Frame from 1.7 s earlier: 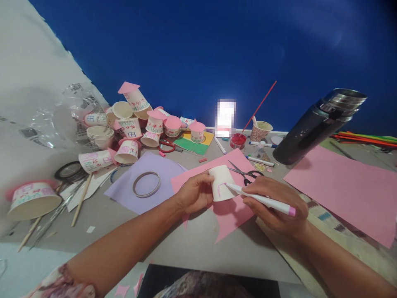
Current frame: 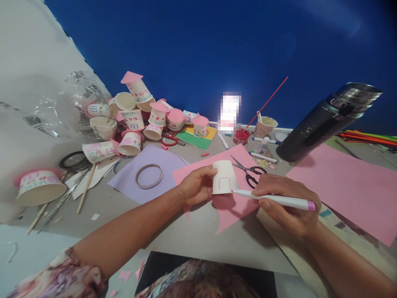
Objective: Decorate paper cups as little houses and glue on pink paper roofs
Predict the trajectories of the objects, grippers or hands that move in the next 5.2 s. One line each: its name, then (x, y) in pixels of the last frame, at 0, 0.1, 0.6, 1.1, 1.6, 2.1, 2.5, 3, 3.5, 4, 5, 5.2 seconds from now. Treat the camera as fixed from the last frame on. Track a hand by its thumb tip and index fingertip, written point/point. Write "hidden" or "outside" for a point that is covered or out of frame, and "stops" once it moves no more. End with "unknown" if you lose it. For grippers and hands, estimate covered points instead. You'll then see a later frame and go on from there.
left hand: (219, 172)/(227, 168) (219, 171)/(227, 168) (221, 173)/(230, 168) (221, 174)/(226, 171) (221, 174)/(227, 170) (224, 175)/(228, 170) stops
right hand: (260, 198)/(254, 198) (260, 196)/(254, 194) (257, 192)/(251, 189) (260, 191)/(254, 188) (260, 190)/(254, 187) (255, 193)/(250, 190) (258, 193)/(252, 188) (257, 195)/(252, 190) (256, 195)/(250, 191) (255, 195)/(251, 191) (257, 198)/(252, 198) (261, 195)/(254, 196)

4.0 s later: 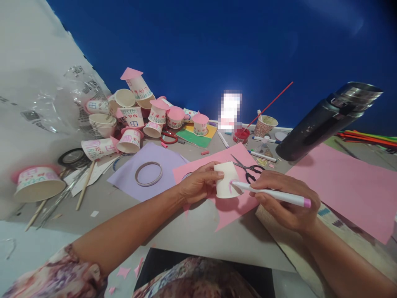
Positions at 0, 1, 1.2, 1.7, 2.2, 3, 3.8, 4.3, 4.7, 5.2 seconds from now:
right hand: (255, 193)/(251, 189) (257, 196)/(252, 195) (261, 193)/(254, 193) (258, 191)/(252, 187) (257, 190)/(251, 188) (258, 190)/(253, 189) (259, 189)/(254, 189) (261, 188)/(256, 189) (263, 191)/(257, 196) (263, 191)/(258, 197)

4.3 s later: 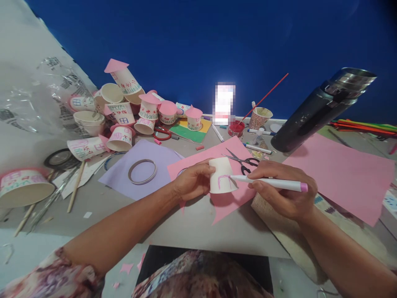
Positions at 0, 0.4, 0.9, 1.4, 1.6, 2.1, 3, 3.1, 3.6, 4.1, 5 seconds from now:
white marker with pink end: (269, 182) (270, 185) (270, 184) (263, 189) (263, 193) (262, 193) (272, 182) (271, 182) (272, 185) (266, 193) (270, 191)
right hand: (255, 180)/(249, 182) (257, 183)/(251, 188) (257, 184)/(251, 189) (248, 190)/(243, 192) (249, 193)/(243, 197) (249, 192)/(244, 195) (256, 181)/(251, 185) (256, 183)/(252, 187) (256, 187)/(250, 190) (251, 192)/(245, 196) (253, 190)/(247, 196)

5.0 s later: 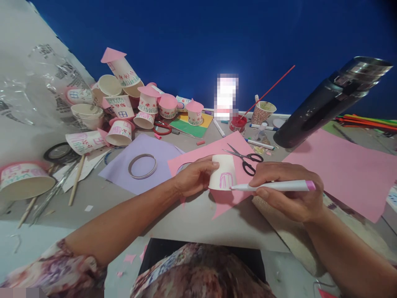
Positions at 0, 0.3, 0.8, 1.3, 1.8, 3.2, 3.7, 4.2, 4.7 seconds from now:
white paper cup with pink drawing: (222, 172) (222, 171) (223, 174) (223, 173) (222, 169) (217, 165) (215, 164) (217, 166) (220, 171)
white marker with pink end: (272, 186) (274, 184) (272, 186) (272, 183) (278, 165) (273, 160) (268, 168) (269, 159) (265, 169)
left hand: (222, 165)/(228, 163) (221, 164)/(226, 162) (223, 166)/(228, 164) (222, 166)/(227, 165) (217, 162)/(223, 159) (213, 155)/(221, 156) (212, 154)/(219, 152) (212, 156)/(221, 152) (218, 159)/(226, 159)
right hand: (255, 185)/(248, 191) (258, 183)/(251, 188) (255, 184)/(248, 190) (257, 181)/(252, 187) (263, 163)/(258, 163) (261, 159)/(256, 159) (253, 167)/(251, 168) (256, 158)/(253, 158) (250, 167)/(247, 167)

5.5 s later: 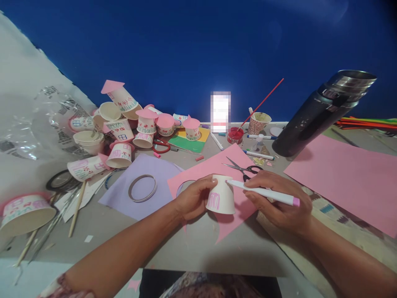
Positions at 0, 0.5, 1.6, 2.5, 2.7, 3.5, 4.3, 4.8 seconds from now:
white marker with pink end: (263, 192) (262, 192) (265, 192) (268, 193) (270, 193) (270, 195) (270, 200) (266, 205)
right hand: (250, 189)/(246, 191) (249, 189)/(245, 190) (252, 188)/(249, 192) (253, 188)/(249, 192) (254, 188)/(249, 192) (253, 191)/(249, 194) (254, 196)/(249, 202) (250, 202)/(245, 205)

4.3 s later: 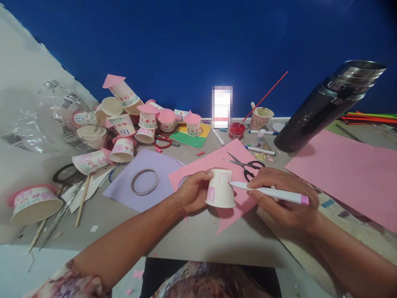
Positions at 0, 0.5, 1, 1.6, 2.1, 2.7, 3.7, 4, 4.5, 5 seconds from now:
white marker with pink end: (269, 192) (265, 197) (265, 196) (276, 190) (272, 191) (272, 191) (271, 191) (271, 192) (270, 194) (269, 180)
left hand: (214, 175)/(230, 172) (217, 176)/(230, 173) (216, 177)/(231, 173) (215, 176)/(231, 172) (218, 178)/(232, 174) (217, 179)/(232, 173) (219, 181)/(232, 175) (219, 180)/(232, 175) (219, 179)/(232, 175) (214, 172)/(223, 166)
right hand: (253, 188)/(248, 193) (249, 194)/(244, 197) (249, 191)/(244, 195) (256, 186)/(253, 190) (254, 187)/(250, 190) (254, 187)/(250, 193) (253, 187)/(250, 191) (253, 188)/(250, 192) (252, 190)/(249, 197) (255, 179)/(251, 175)

